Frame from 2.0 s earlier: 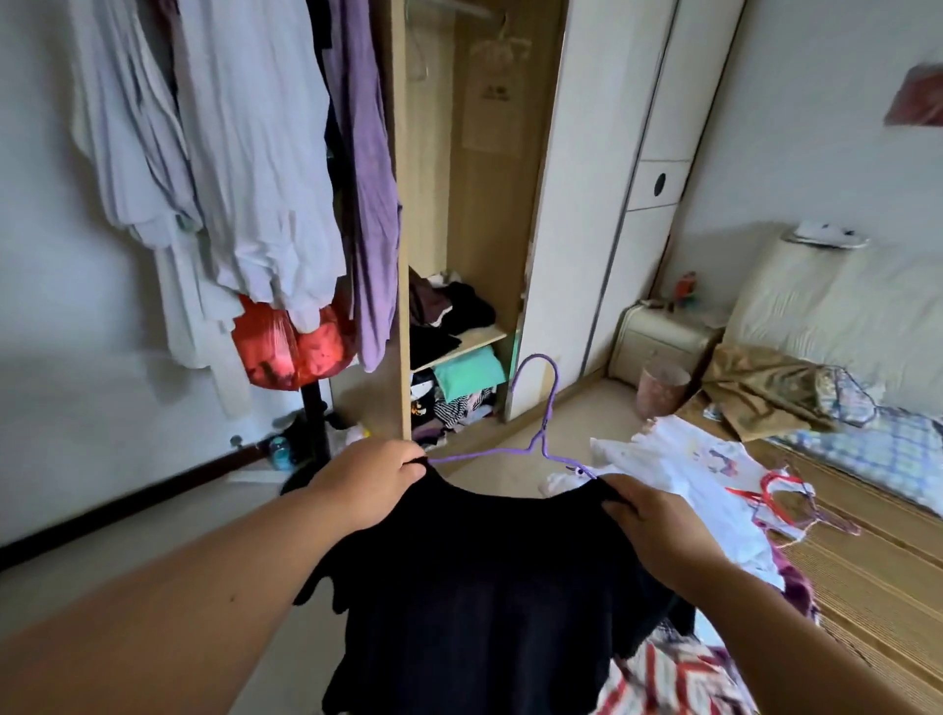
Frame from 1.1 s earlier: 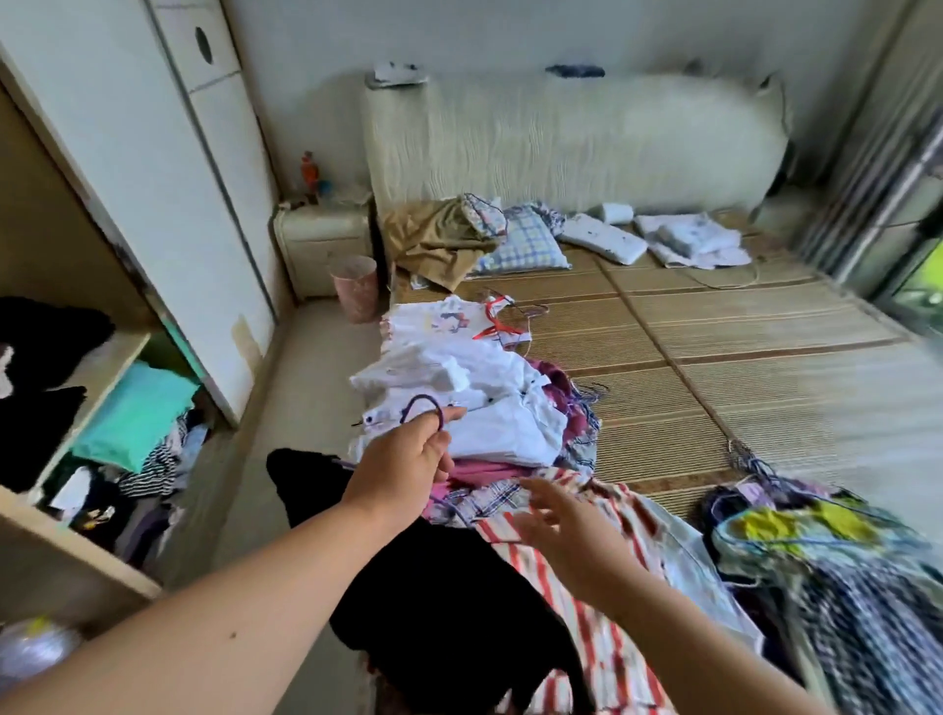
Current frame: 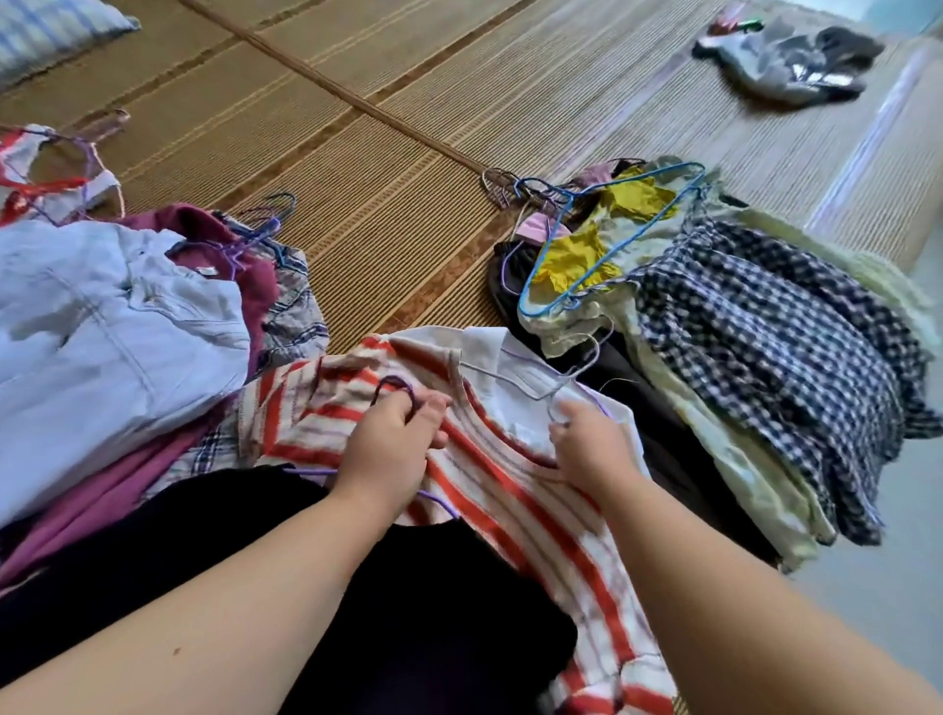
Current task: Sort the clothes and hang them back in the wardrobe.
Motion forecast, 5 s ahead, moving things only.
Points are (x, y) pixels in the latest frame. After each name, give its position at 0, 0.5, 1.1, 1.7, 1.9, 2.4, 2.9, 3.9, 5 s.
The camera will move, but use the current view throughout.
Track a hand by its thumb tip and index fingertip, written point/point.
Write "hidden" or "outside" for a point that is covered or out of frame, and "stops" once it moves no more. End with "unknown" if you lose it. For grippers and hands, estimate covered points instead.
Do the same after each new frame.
black top on purple hanger: (383, 619) (339, 658) (420, 608) outside outside hidden hidden hidden hidden
red and white striped shirt on hanger: (516, 516) (437, 483) (525, 533) (558, 609) outside hidden hidden hidden hidden
plain white shirt on hanger: (516, 391) (516, 391) (560, 465) (575, 565) (420, 602) hidden hidden hidden hidden
left hand: (431, 390)/(448, 402) (415, 410)/(438, 383) (503, 399)/(517, 420) (449, 427)/(460, 438) (206, 522)/(285, 460) unknown
right hand: (557, 425)/(530, 418) (444, 482)/(423, 457) (593, 413)/(592, 409) (508, 478)/(518, 480) (367, 551)/(371, 555) unknown

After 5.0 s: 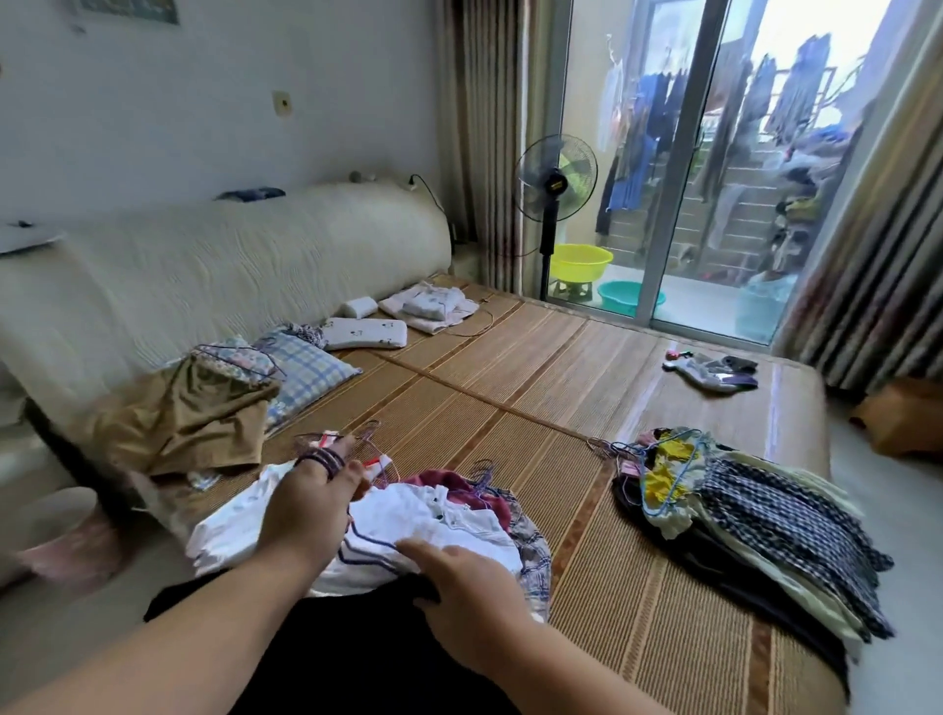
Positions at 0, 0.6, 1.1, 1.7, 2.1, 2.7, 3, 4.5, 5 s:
black top on purple hanger: (361, 656) (208, 684) outside hidden hidden hidden hidden hidden hidden
plain white shirt on hanger: hidden (183, 602) outside hidden hidden hidden hidden hidden hidden
left hand: (351, 455)/(353, 432) (171, 475)/(176, 443) outside unknown
right hand: (411, 584)/(389, 526) (271, 580)/(243, 541) outside unknown

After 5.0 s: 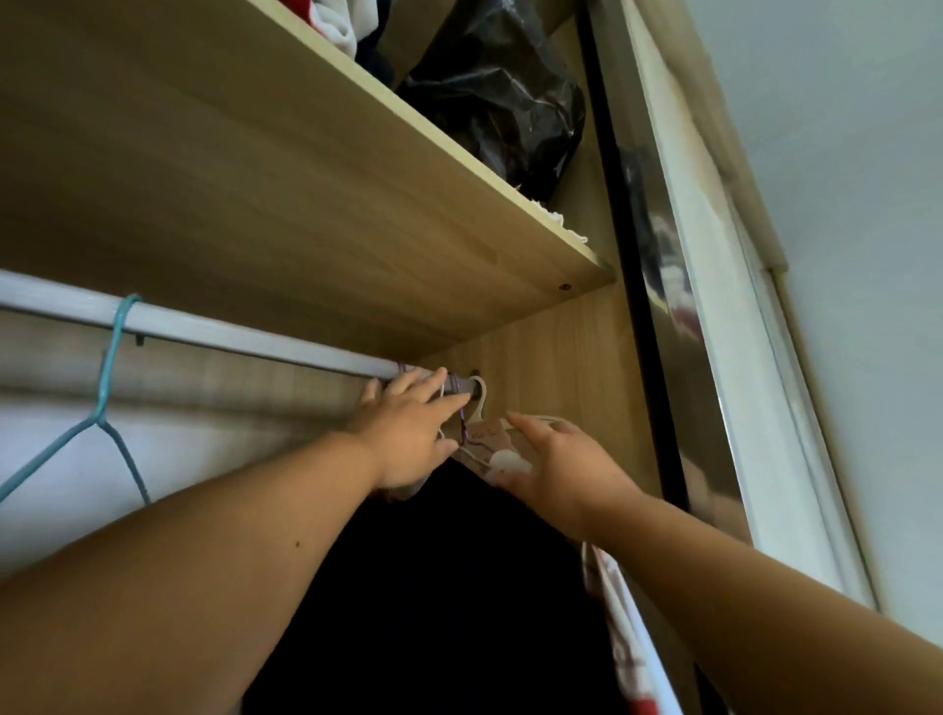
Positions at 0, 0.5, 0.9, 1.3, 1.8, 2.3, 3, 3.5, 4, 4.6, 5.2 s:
black top on purple hanger: (442, 604) (467, 583) stops
red and white striped shirt on hanger: (619, 649) outside stops
plain white shirt on hanger: (648, 656) outside stops
left hand: (458, 435)/(470, 388) (905, 698)/(873, 536) unknown
right hand: (494, 470)/(506, 405) outside unknown

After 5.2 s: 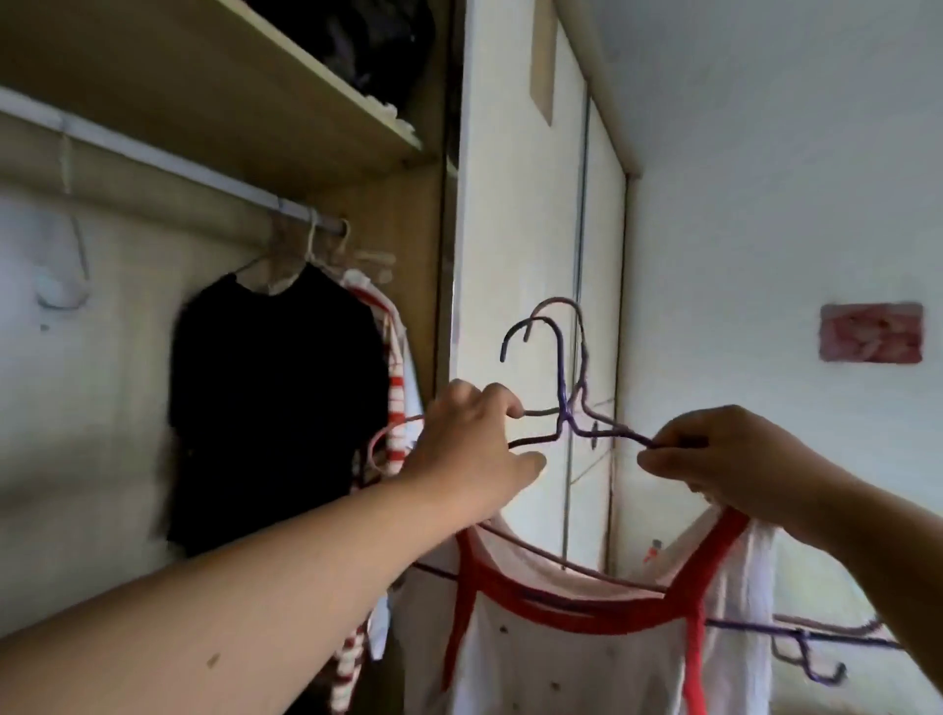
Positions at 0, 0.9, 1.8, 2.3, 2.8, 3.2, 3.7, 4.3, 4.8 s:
white red-trimmed tank tops on hangers: (575, 649) (380, 446) (291, 339) (278, 356) (268, 364) (267, 410) stops
left hand: (546, 451)/(523, 411) (372, 290)/(334, 294) (263, 192)/(276, 200) (261, 235)/(263, 244) (263, 227)/(252, 241) (352, 272)/(339, 223) (727, 602)/(725, 510) unknown
right hand: (631, 455)/(648, 473) (386, 327)/(381, 331) (288, 229)/(270, 223) (265, 249)/(257, 257) (281, 257)/(279, 262) (343, 290)/(345, 225) (733, 606)/(742, 495) unknown

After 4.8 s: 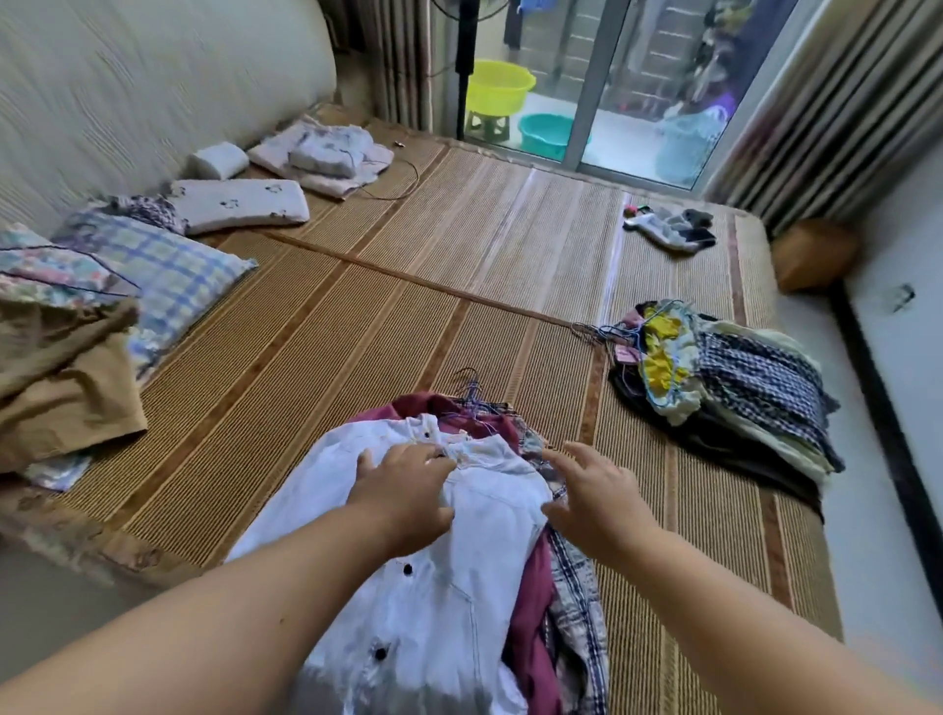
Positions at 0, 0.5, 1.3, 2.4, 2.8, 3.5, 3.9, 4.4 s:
bunch of white, maroon and plaid shirts on hangers: (427, 575) (427, 575) (457, 547) (441, 531) (388, 563) hidden hidden hidden
left hand: (456, 499)/(457, 454) (443, 451)/(441, 424) (495, 418)/(470, 405) (441, 387)/(448, 381) (331, 425)/(328, 391) unknown
right hand: (540, 500)/(539, 439) (516, 467)/(524, 429) (504, 416)/(508, 421) (476, 428)/(487, 436) (414, 471)/(435, 450) unknown

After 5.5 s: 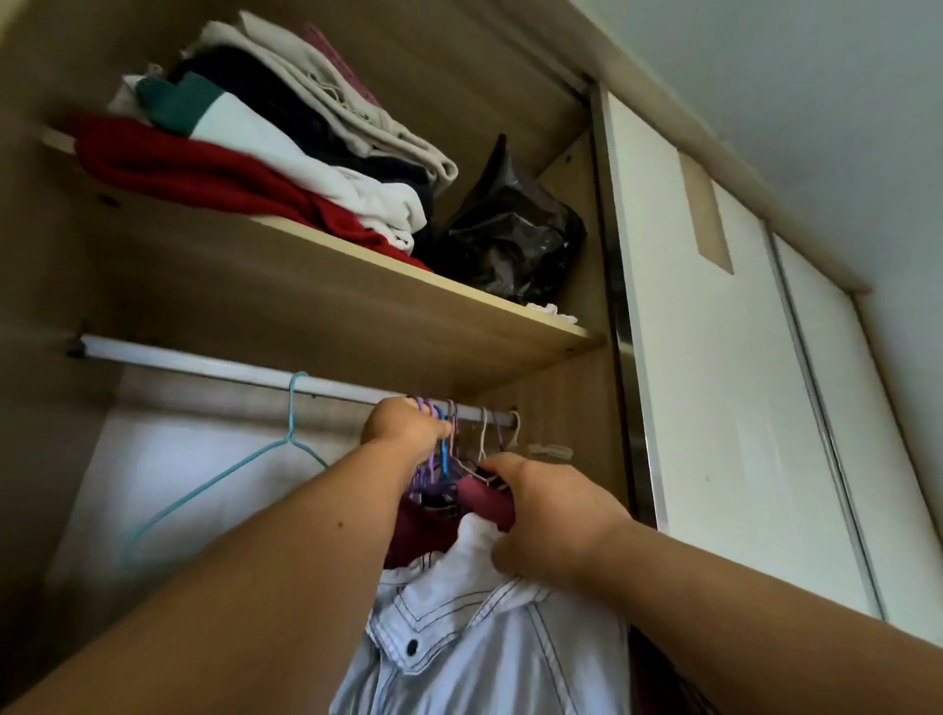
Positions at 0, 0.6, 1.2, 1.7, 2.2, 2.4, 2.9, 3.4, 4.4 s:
bunch of white, maroon and plaid shirts on hangers: (486, 627) (398, 521) (394, 532) (388, 533) (384, 546) (387, 583) (387, 583) hidden hidden
left hand: (451, 421)/(436, 430) (402, 376)/(392, 374) (400, 409)/(368, 397) (380, 400)/(359, 385) (389, 406)/(415, 380) (466, 436)/(502, 401) unknown
right hand: (489, 533)/(466, 456) (398, 438)/(401, 402) (424, 434)/(425, 444) (399, 453)/(410, 449) (402, 451)/(422, 429) (490, 472)/(509, 406) unknown

